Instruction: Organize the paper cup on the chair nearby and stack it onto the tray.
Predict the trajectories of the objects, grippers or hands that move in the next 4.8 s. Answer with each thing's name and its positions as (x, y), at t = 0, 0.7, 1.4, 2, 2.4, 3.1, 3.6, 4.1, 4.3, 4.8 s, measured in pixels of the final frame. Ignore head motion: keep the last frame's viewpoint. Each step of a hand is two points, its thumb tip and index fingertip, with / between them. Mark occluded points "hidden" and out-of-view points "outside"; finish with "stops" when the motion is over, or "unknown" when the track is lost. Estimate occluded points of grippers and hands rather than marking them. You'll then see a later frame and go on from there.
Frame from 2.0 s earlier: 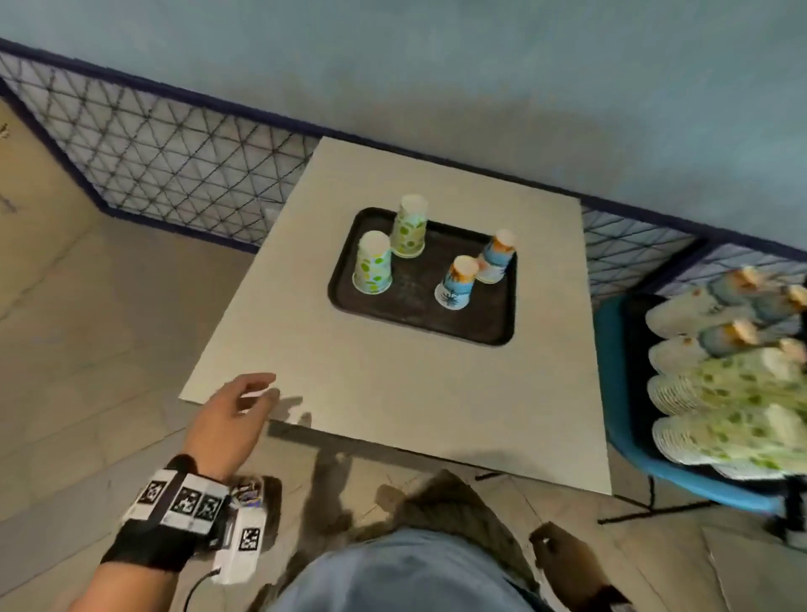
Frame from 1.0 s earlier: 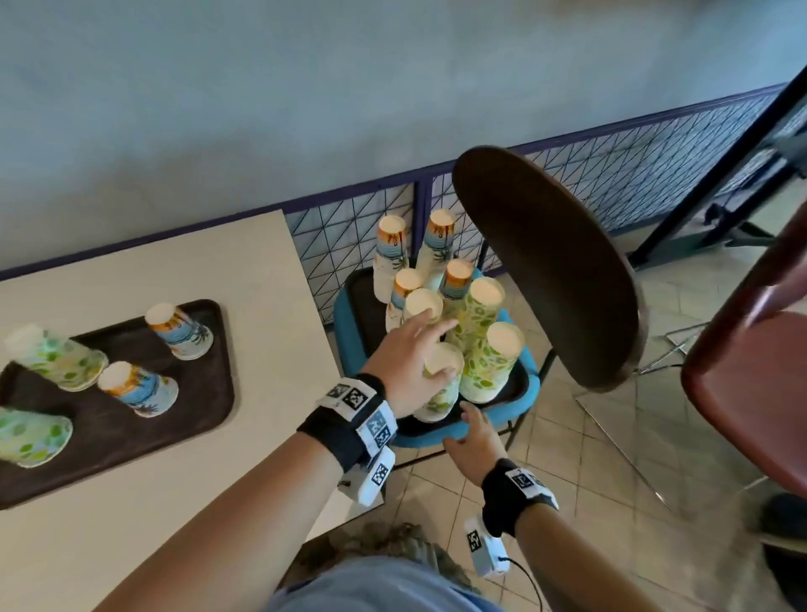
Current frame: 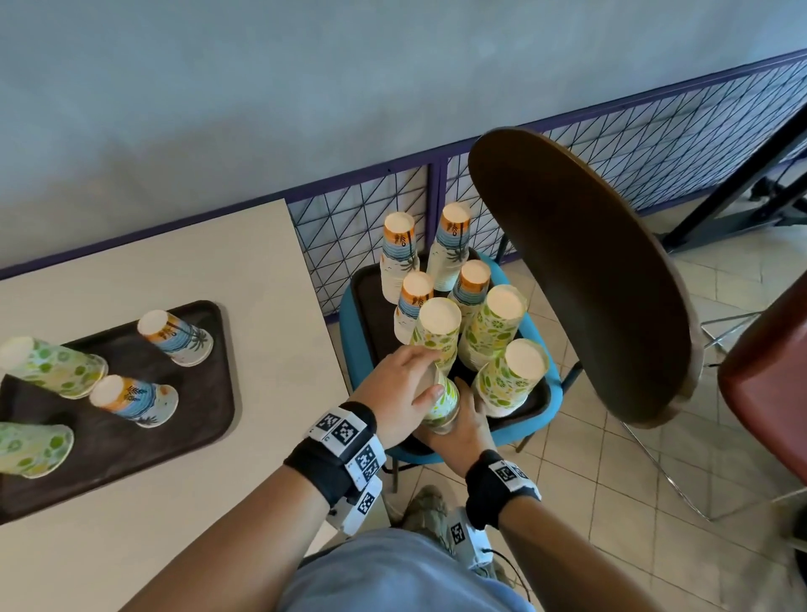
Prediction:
green citrus cup stack: (440, 400) (441, 383) (392, 373) (384, 380) (343, 382) outside outside (23, 427) (25, 424) (20, 437)
green citrus cup stack: (509, 377) (509, 377) (509, 377) (497, 370) (492, 380) (84, 330) outside (38, 350) (40, 347) (44, 359)
left hand: (439, 383)/(440, 347) (434, 412)/(410, 339) (411, 417)/(402, 365) (409, 425)/(400, 370) (373, 426)/(355, 372) outside outside outside outside (17, 508)/(0, 501)
right hand: (408, 425)/(453, 383) (407, 423)/(436, 376) (502, 414)/(533, 404) (472, 395)/(514, 361) (459, 412)/(493, 370) outside/(60, 334) outside outside/(23, 322) outside/(25, 323) (46, 348)/(53, 327)

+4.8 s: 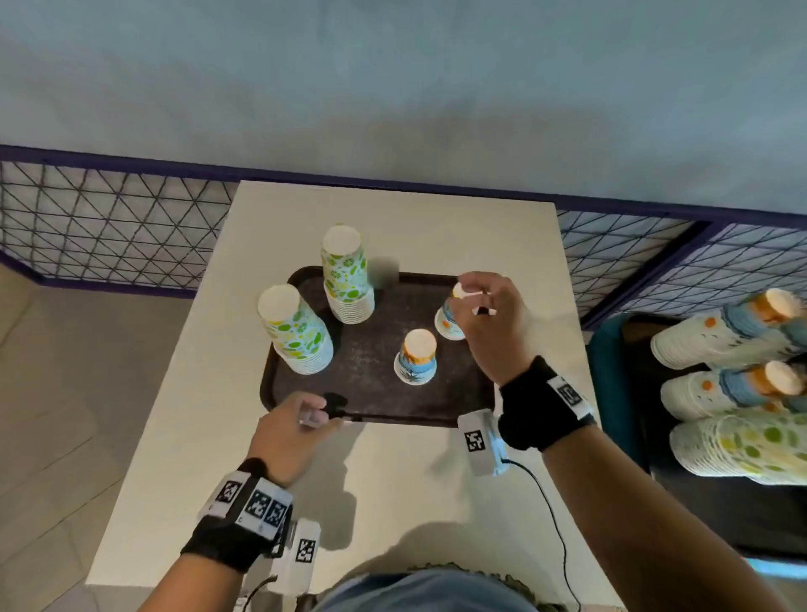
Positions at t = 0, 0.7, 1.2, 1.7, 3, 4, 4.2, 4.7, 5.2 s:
green citrus cup stack: (738, 445) (738, 445) (732, 439) (686, 436) (689, 404) (681, 403) (655, 397) (446, 356) (207, 244)
green citrus cup stack: outside outside outside outside outside outside outside (666, 334) (390, 174)
left hand: (340, 424)/(325, 410) (787, 477)/(799, 426) outside outside outside/(772, 420) outside/(769, 420) (804, 483)/(754, 420) (599, 442)/(516, 366) (299, 296)/(249, 262)
right hand: (454, 302)/(462, 283) (745, 516)/(773, 507) (719, 482)/(751, 453) (712, 475)/(738, 441) outside (800, 483)/outside outside (659, 389)/(661, 341) (358, 230)/(389, 194)

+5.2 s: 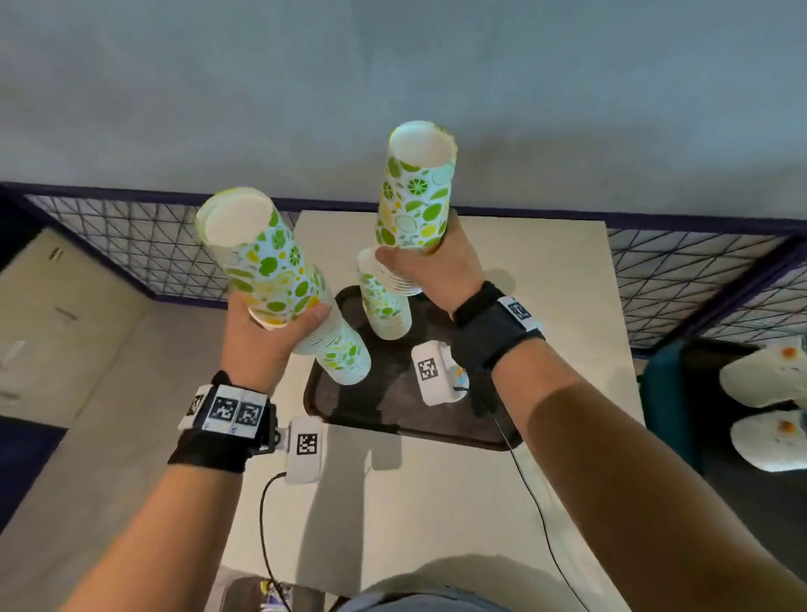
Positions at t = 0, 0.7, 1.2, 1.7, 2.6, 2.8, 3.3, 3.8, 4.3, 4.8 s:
green citrus cup stack: (262, 265) (324, 311) (311, 321) stops
green citrus cup stack: (415, 202) (379, 257) (373, 276) stops
beach-print cup stack: (772, 439) (772, 439) (772, 439) (772, 439) (780, 434) (779, 436) (787, 431) (802, 427) outside (796, 421)
left hand: (324, 310)/(289, 280) (351, 332)/(317, 303) (356, 379)/(304, 354) (567, 495)/(553, 460) outside outside outside outside outside outside
right hand: (377, 252)/(412, 220) (359, 286)/(393, 252) (396, 289)/(421, 250) (689, 459)/(699, 453) (769, 461)/outside (774, 460)/outside (771, 471)/(795, 425) outside outside outside

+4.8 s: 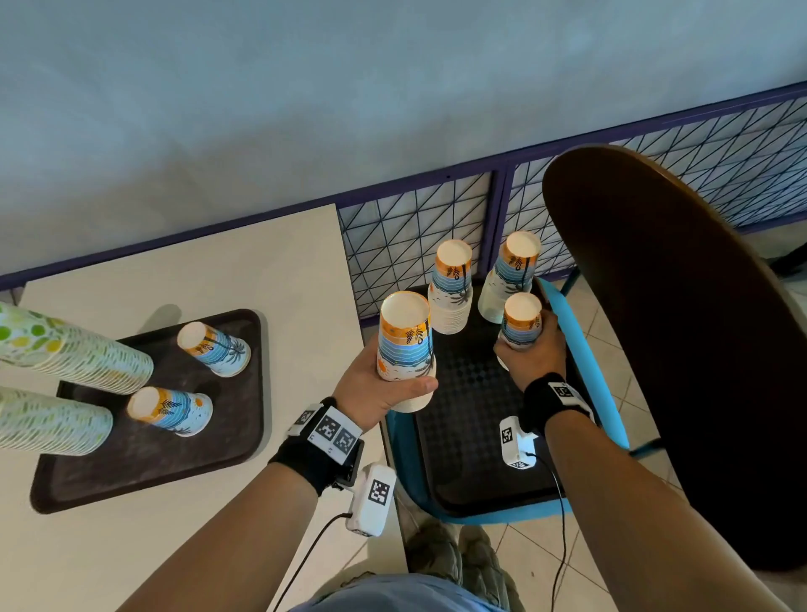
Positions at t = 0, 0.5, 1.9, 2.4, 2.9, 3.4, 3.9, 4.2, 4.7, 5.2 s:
beach-print cup stack: (406, 350) (277, 383) (142, 405) stops
beach-print cup stack: (520, 328) (460, 365) (187, 343) stops
beach-print cup stack: (450, 285) (450, 285) (450, 285) (450, 285) (450, 285) (451, 281) (448, 297) (457, 313) (418, 320) (365, 356)
left hand: (433, 384)/(414, 342) (312, 422)/(304, 381) (162, 435)/(141, 400) (174, 499)/(187, 501) (388, 334)/(376, 278) (444, 310)/(446, 260) (442, 322)/(430, 261) (460, 351)/(423, 292) (442, 358)/(428, 324) (389, 390)/(381, 352)
right hand: (494, 343)/(535, 311) (432, 380)/(472, 341) (177, 375)/(213, 326) (340, 390)/(354, 367) (447, 343)/(478, 320) (431, 321)/(459, 287) (429, 332)/(453, 297) (425, 349)/(449, 310) (452, 364)/(472, 314) (480, 293)/(518, 269)

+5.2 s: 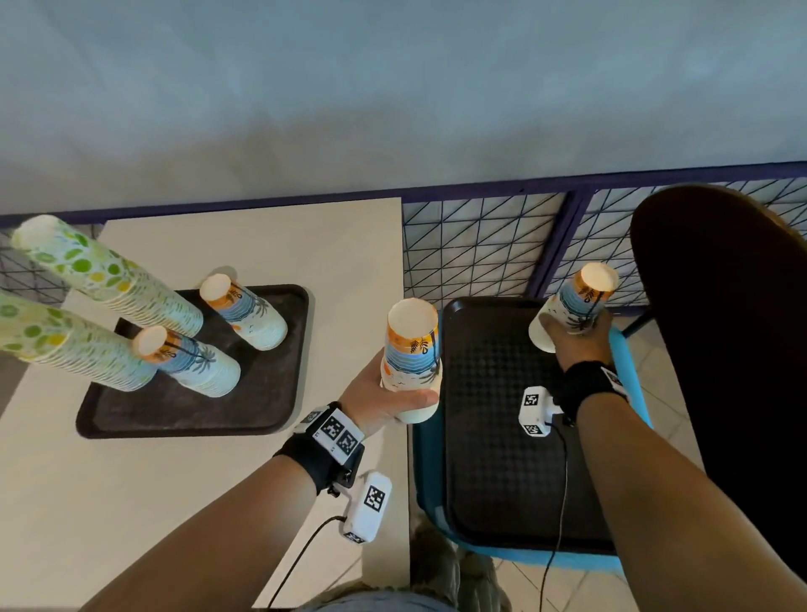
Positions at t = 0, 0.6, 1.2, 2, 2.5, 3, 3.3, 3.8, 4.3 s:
beach-print cup stack: (411, 360) (356, 367) (201, 410) outside outside outside (80, 178) (187, 282) (100, 282)
beach-print cup stack: (574, 304) (488, 330) (331, 354) (125, 252) (129, 330) (53, 347) (53, 347) (105, 338) (105, 335)
short beach-print cup stack: (262, 338) (262, 338) (262, 338) (262, 338) (262, 338) (262, 338) (262, 338) (262, 338) (228, 340)
left hand: (434, 402)/(430, 360) (381, 404)/(371, 374) (239, 442)/(233, 401) (48, 336)/(21, 302) outside (64, 239)/(74, 197) (89, 274)/(81, 214) (140, 324)/(130, 288) (130, 334)/(107, 277)
right hand: (540, 318)/(585, 301) (468, 355)/(500, 323) (309, 387)/(331, 347) (118, 295)/(166, 256) (121, 363)/(160, 309) (27, 272)/(83, 196) (116, 260)/(162, 205) (196, 321)/(240, 277) (140, 282)/(142, 201)

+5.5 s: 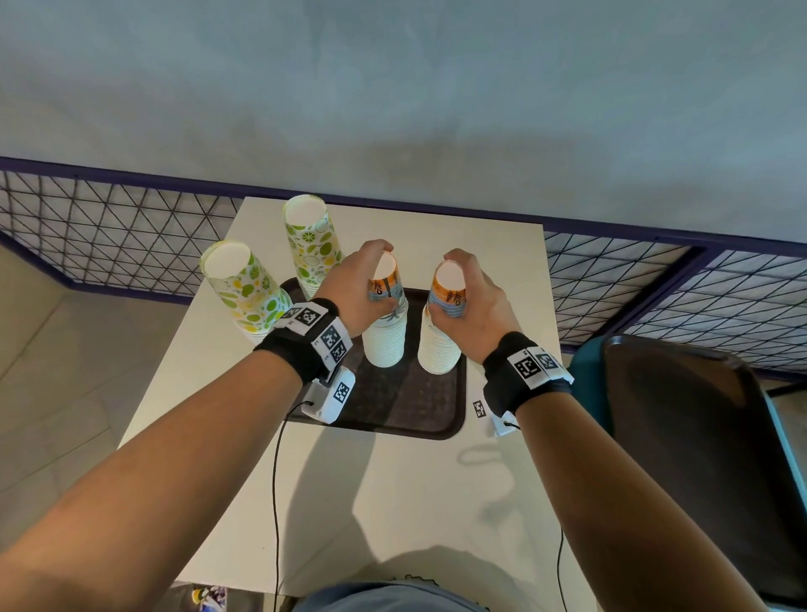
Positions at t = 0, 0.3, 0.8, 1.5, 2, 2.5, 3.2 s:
green citrus cup stack: (242, 286) (242, 286) (242, 302) (231, 285) (245, 320) stops
green citrus cup stack: (313, 240) (313, 240) (313, 240) (303, 287) (301, 284) (326, 294) (316, 282)
beach-print cup stack: (445, 300) (443, 302) (365, 343) stops
beach-print cup stack: (385, 297) (382, 297) (373, 319) (373, 319) (373, 319) (382, 312) (376, 297)
short green citrus cup stack: hidden hidden (318, 323) (305, 353) (309, 355) (324, 354) (321, 353)
short beach-print cup stack: (385, 355) (383, 355) (375, 356) (375, 356) (375, 356) (377, 361) (367, 357)
left hand: (392, 303)/(387, 249) (402, 309)/(378, 225) (283, 290)/(242, 228) (250, 296)/(252, 231) (303, 299)/(309, 196) (329, 307)/(340, 255) (315, 292)/(304, 199)
right hand: (435, 312)/(446, 262) (427, 313)/(451, 252) (294, 215)/(290, 158) (296, 277)/(288, 244) (345, 302)/(346, 229) (381, 314)/(372, 276) (400, 276)/(420, 217)

